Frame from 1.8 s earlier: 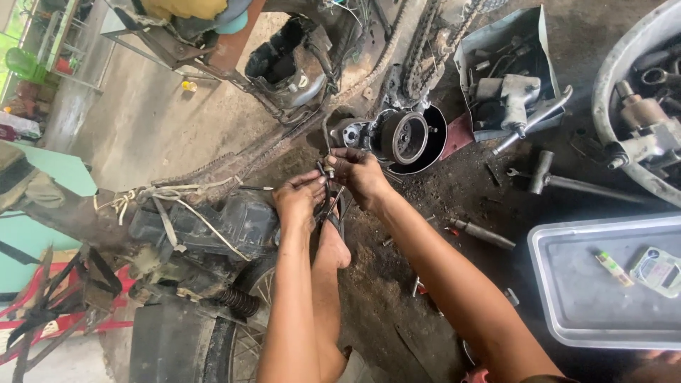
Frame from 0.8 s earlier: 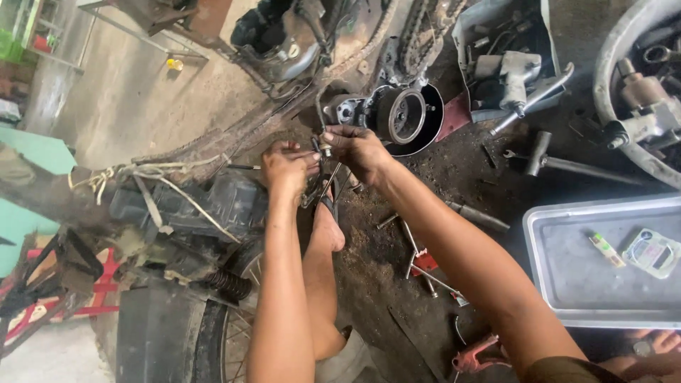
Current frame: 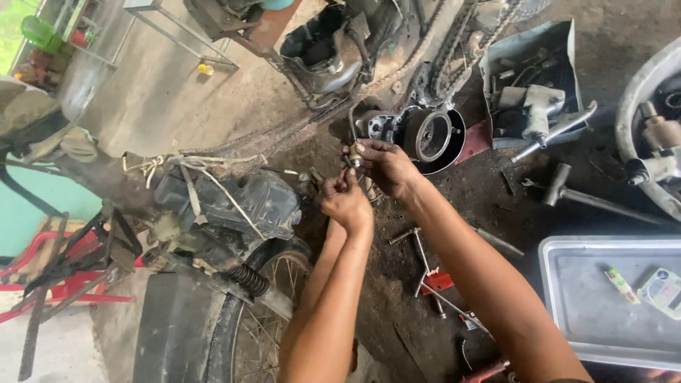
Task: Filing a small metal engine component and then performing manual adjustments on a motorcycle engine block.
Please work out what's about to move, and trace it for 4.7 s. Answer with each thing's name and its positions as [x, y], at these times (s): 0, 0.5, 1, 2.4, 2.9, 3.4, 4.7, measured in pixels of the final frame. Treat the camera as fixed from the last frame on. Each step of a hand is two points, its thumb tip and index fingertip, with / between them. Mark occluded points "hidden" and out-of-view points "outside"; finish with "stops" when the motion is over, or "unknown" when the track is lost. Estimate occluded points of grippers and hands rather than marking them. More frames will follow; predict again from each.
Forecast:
yellow inline fuel filter: [354, 154] [353, 156] [353, 156] [349, 153] [343, 143] [350, 149] [350, 149]
black rubber fuel hose: [351, 177] [349, 177] [350, 177] [344, 184] [336, 179] [358, 195] [357, 188]
left hand: [354, 170]/[348, 183] [349, 174]/[346, 182] [354, 180]/[345, 186] [352, 186]/[342, 187] [341, 185]/[335, 177] [364, 196]/[362, 190] [355, 191]/[353, 187]
right hand: [352, 146]/[351, 141] [351, 147]/[351, 144] [350, 147]/[351, 143] [347, 166]/[351, 155] [341, 156]/[347, 150] [378, 162]/[380, 155] outside

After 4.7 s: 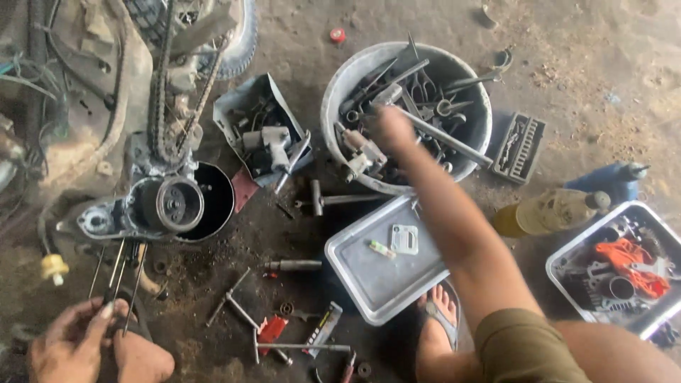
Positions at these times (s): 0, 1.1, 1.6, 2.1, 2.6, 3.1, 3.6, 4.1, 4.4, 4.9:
black rubber fuel hose: [109, 301] [100, 290] [73, 298] [66, 311] [74, 325] [58, 345] [58, 346] [59, 342] [65, 332] [66, 329]
large metal scissors: hidden hidden hidden hidden [170, 301] [126, 353] [142, 334] [192, 309] [250, 342] [263, 338]
left hand: [106, 307]/[102, 302] [113, 294]/[112, 286] [84, 293]/[85, 287] [85, 308]/[83, 301] [87, 329]/[84, 319] [86, 344]/[83, 332] [87, 345]/[85, 332] [73, 347]/[72, 331] [83, 336]/[79, 323] [72, 330]/[72, 322]

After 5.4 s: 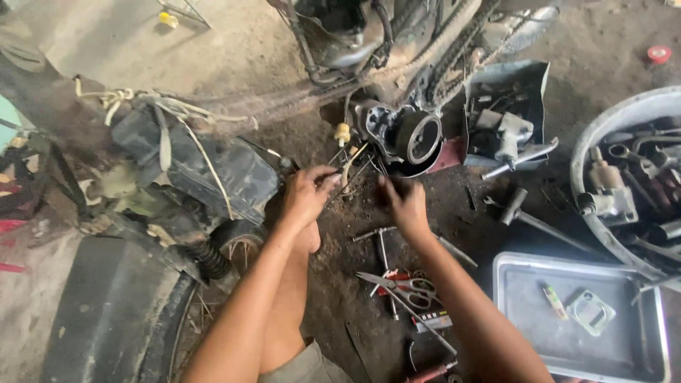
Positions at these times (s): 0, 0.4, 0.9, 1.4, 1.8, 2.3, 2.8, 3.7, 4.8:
black rubber fuel hose: [328, 177] [326, 176] [333, 163] [336, 157] [335, 156] [336, 153] [336, 157] [337, 157] [330, 164]
left hand: [330, 180]/[331, 173] [335, 176]/[333, 171] [334, 165]/[335, 158] [340, 162]/[338, 160] [335, 156]/[339, 155] [338, 156]/[338, 156] [337, 160]/[337, 153] [334, 159]/[338, 157] [330, 168]/[331, 164]
right hand: [372, 179]/[373, 192] [329, 125]/[337, 129] [340, 123]/[332, 126] [339, 120]/[333, 123] [338, 118]/[335, 119] [336, 127]/[335, 125] [343, 128]/[339, 130] [338, 129]/[334, 129] [334, 122]/[331, 134]

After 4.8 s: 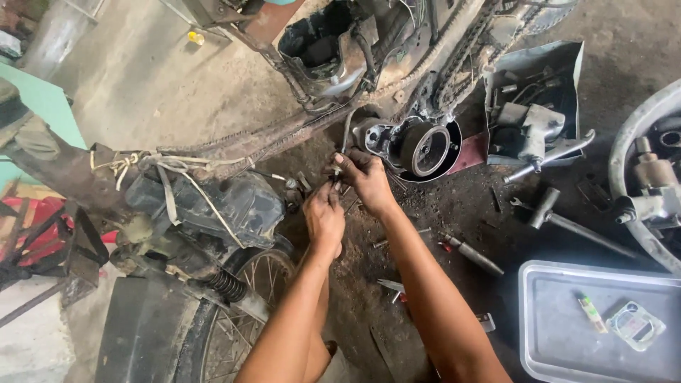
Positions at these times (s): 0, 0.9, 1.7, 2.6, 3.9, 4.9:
left hand: [333, 190]/[334, 185] [332, 186]/[336, 182] [329, 185]/[334, 186] [336, 184]/[340, 188] [340, 184]/[343, 184] [324, 157]/[318, 177]
right hand: [325, 154]/[325, 164] [323, 160]/[323, 170] [336, 164]/[334, 169] [330, 160]/[332, 161] [328, 155]/[329, 164] [338, 193]/[337, 184]

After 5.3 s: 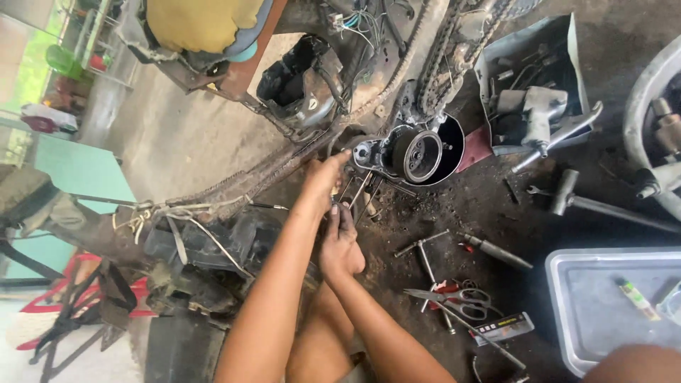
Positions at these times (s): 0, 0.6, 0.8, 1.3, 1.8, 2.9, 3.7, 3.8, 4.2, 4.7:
yellow inline fuel filter: [333, 183] [338, 191] [337, 192] [336, 195] [335, 195] [337, 197] [342, 197] [338, 197] stops
left hand: [348, 154]/[339, 170] [346, 157]/[334, 176] [344, 157]/[332, 179] [337, 157]/[332, 176] [338, 161]/[333, 173] [341, 163]/[337, 188] [342, 159]/[339, 168] stops
right hand: [336, 210]/[331, 209] [339, 199]/[337, 213] [343, 199]/[333, 210] [329, 221]/[338, 213] [338, 213]/[335, 215] [349, 209]/[334, 227] [345, 211]/[345, 203] [344, 210]/[343, 203] [345, 203]/[331, 212] [346, 203]/[331, 208]

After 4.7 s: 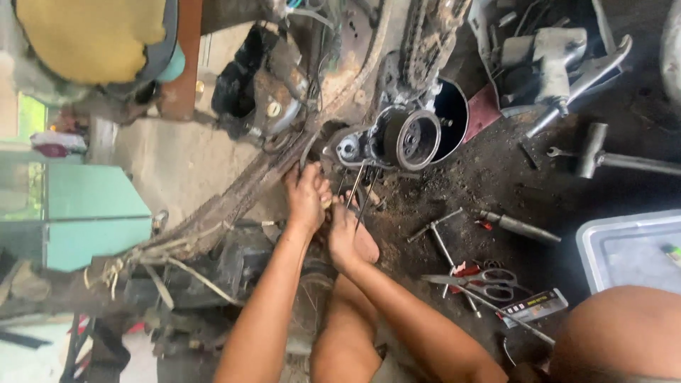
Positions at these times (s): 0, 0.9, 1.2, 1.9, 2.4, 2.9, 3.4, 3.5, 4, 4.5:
rectangular metal tray: [634, 252] [634, 252] [634, 252] [634, 252] [634, 252] [634, 252] outside outside outside outside
left hand: [320, 163]/[318, 171] [325, 163]/[322, 165] [321, 166]/[319, 172] [309, 161]/[316, 177] [358, 273]/[348, 245] [471, 330]/[466, 301] [548, 298]/[556, 273] [559, 287]/[566, 265] [662, 285]/[678, 254] [568, 307]/[572, 272]
right hand: [335, 206]/[320, 213] [334, 223]/[338, 212] [331, 222]/[334, 212] [331, 208]/[325, 209] [367, 220]/[367, 234] outside outside outside outside outside

